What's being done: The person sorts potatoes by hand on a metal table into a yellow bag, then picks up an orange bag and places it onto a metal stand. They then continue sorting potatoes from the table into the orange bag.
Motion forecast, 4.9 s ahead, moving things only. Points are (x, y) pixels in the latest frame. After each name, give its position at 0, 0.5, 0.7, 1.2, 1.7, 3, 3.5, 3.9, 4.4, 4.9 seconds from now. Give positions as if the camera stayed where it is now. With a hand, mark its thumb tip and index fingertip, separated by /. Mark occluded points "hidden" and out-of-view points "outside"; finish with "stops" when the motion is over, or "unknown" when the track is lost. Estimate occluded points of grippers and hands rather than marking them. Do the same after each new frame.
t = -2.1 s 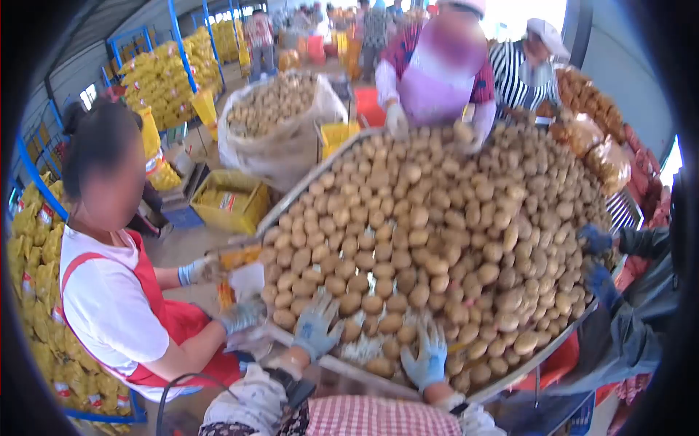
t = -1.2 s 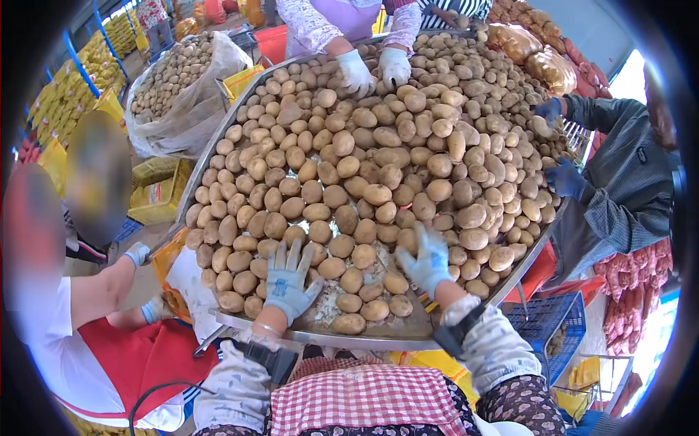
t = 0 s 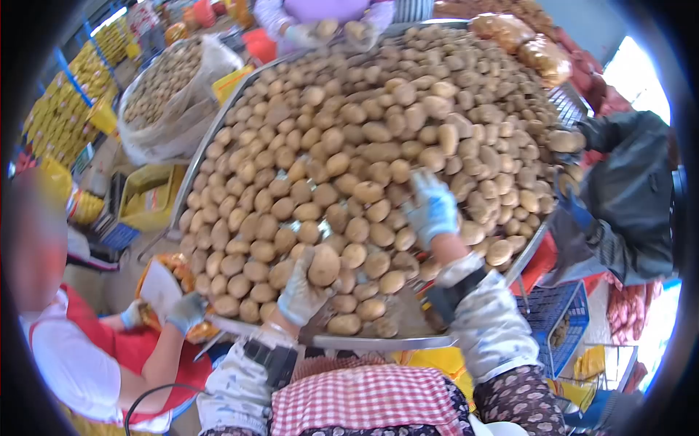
large round potato: (323, 265) (305, 267) (318, 265) (394, 286) (488, 368) hidden hidden hidden hidden hidden
large oval yellowish potato: hidden (413, 197) (412, 243) (409, 323) (473, 397) hidden hidden hidden hidden hidden
large oblong brown potato: hidden hidden hidden hidden hidden (345, 277) (325, 279) (299, 292) (366, 296) (478, 387)
large oval tan potato: hidden hidden hidden hidden hidden hidden (431, 239) (430, 220) (400, 308) (494, 388)
left hand: (306, 249)/(330, 247) (282, 256)/(309, 255) (302, 245)/(330, 248) (375, 267)/(390, 258) (354, 252)/(355, 222) (330, 249)/(361, 260) (315, 260)/(338, 266) (282, 270)/(308, 276) (346, 289)/(360, 269) (347, 377)/(358, 364)
right hand: (409, 199)/(412, 172) (431, 189)/(419, 183) (422, 225)/(398, 217) (419, 276)/(383, 289) (505, 376)/(481, 368) (451, 243)/(473, 222) (447, 236)/(456, 223) (418, 221)/(424, 212) (411, 304)/(388, 272) (489, 377)/(494, 369)

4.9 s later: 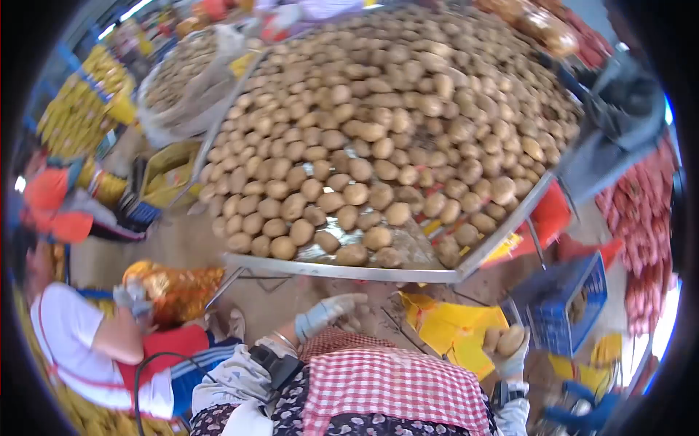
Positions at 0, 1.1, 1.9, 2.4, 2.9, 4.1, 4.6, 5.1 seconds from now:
left hand: (350, 305)/(364, 298) outside outside unknown
right hand: (504, 327)/(509, 320) (292, 345)/(309, 342) (250, 434)/(247, 430) (255, 429)/(251, 424) (257, 431)/(250, 425) outside (254, 410)/(257, 400) outside/(230, 435)

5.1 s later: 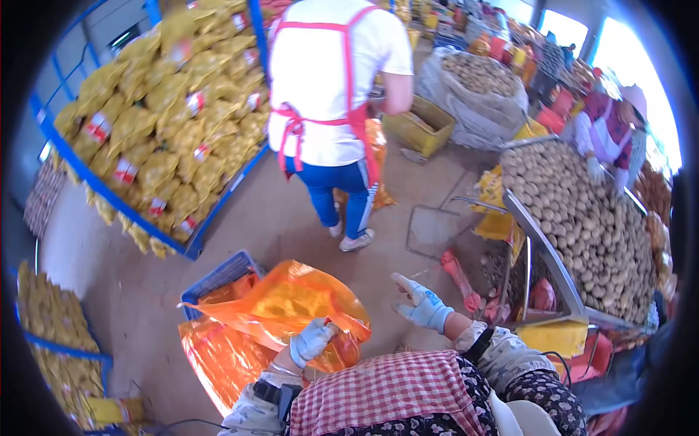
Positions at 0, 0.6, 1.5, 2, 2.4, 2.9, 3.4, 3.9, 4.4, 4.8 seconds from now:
orange mesh bag: (293, 305) (472, 254) (443, 156) (467, 159) (477, 166) (471, 158) (477, 154) (471, 151) (463, 171) (473, 155)
left hand: (338, 335)/(350, 328) (464, 219)/(471, 212) (444, 149)/(446, 154) (475, 168)/(478, 160) (457, 165)/(453, 167) (466, 157)/(460, 158) (473, 153)/(476, 151) (458, 144)/(453, 147) (445, 150)/(447, 149) (463, 127)/(470, 120)
right hand: (394, 307)/(395, 276) (482, 268)/(479, 262) (459, 155)/(450, 155) (487, 154)/(482, 159) (509, 152)/(500, 153) (484, 148)/(481, 149) (488, 147)/(485, 152) (489, 144)/(495, 130) (490, 170)/(487, 170) (498, 158)/(494, 162)

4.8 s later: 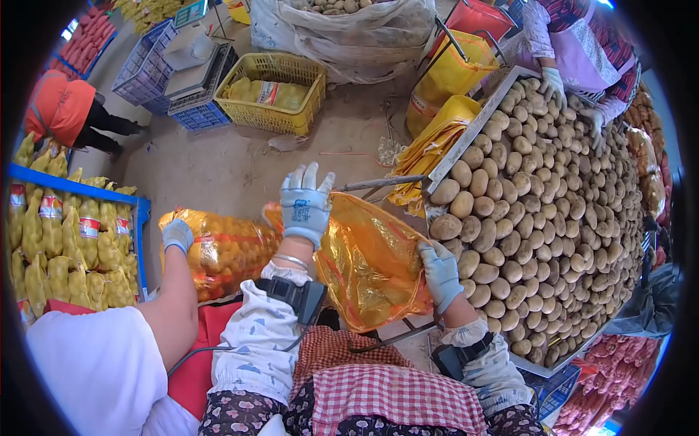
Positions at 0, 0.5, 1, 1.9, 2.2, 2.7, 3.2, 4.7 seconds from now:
orange mesh bag: (366, 262) (342, 264) (348, 242) (346, 224) (344, 236) (348, 236) (342, 253) (368, 283)
left hand: (325, 188)/(334, 165) (287, 219)/(290, 205) (299, 224)/(297, 225) (303, 220)/(307, 214) (302, 223)/(305, 216) (360, 287)/(355, 270) (384, 333)/(375, 325) (345, 361)/(345, 346)
right hand: (421, 243)/(413, 247) (395, 237)/(389, 230) (405, 199)/(396, 201) (393, 164)/(390, 172) (385, 192)/(383, 201) (392, 263)/(399, 244) (365, 300)/(372, 289) (413, 327)/(411, 327)

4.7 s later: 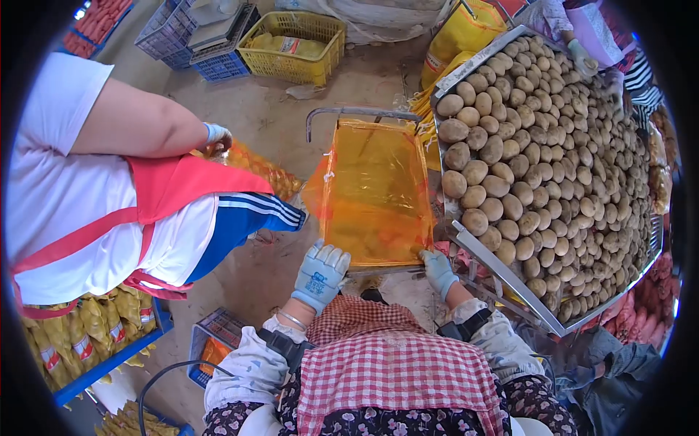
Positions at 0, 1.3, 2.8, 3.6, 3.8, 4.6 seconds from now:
orange mesh bag: (376, 194) (371, 223) (380, 164) (393, 135) stops
left hand: (345, 277)/(347, 254) (345, 275)/(343, 236) (402, 246)/(415, 229) (483, 182)/(494, 157) (474, 185)/(483, 166) (522, 158)/(527, 132)
right hand: (421, 251)/(418, 255) (410, 244)/(405, 243) (479, 264)/(505, 227) (509, 229)/(529, 198) (502, 242)/(515, 208) (563, 207)/(572, 194)

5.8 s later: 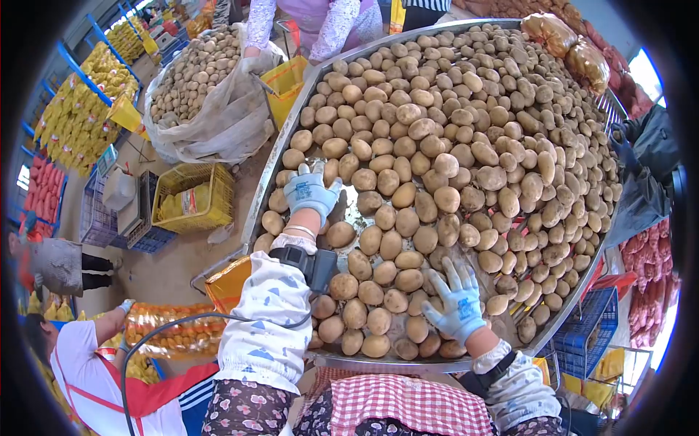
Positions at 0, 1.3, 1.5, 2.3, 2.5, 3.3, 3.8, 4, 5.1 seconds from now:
rough brown potato: hidden (428, 286) (437, 299) (451, 332) (493, 330) (558, 356) hidden hidden hidden
long tan potato: hidden (456, 285) (466, 299) (474, 341) (511, 342) (567, 368) hidden hidden hidden
left hand: (338, 180)/(319, 159) (366, 300)/(368, 264) (351, 257)/(344, 226) (442, 320)/(443, 311) (452, 303)/(463, 279) (445, 324)/(457, 290) (414, 311)/(407, 275) (383, 341)/(364, 305) (404, 262)/(398, 234)
right hand: (424, 307)/(430, 271) (477, 272)/(441, 256) (486, 288)/(449, 269) (500, 329)/(465, 311) (532, 333)/(504, 313) (578, 364)/(569, 351) (542, 356)/(563, 343) (479, 354)/(493, 322) (470, 326)/(475, 313)

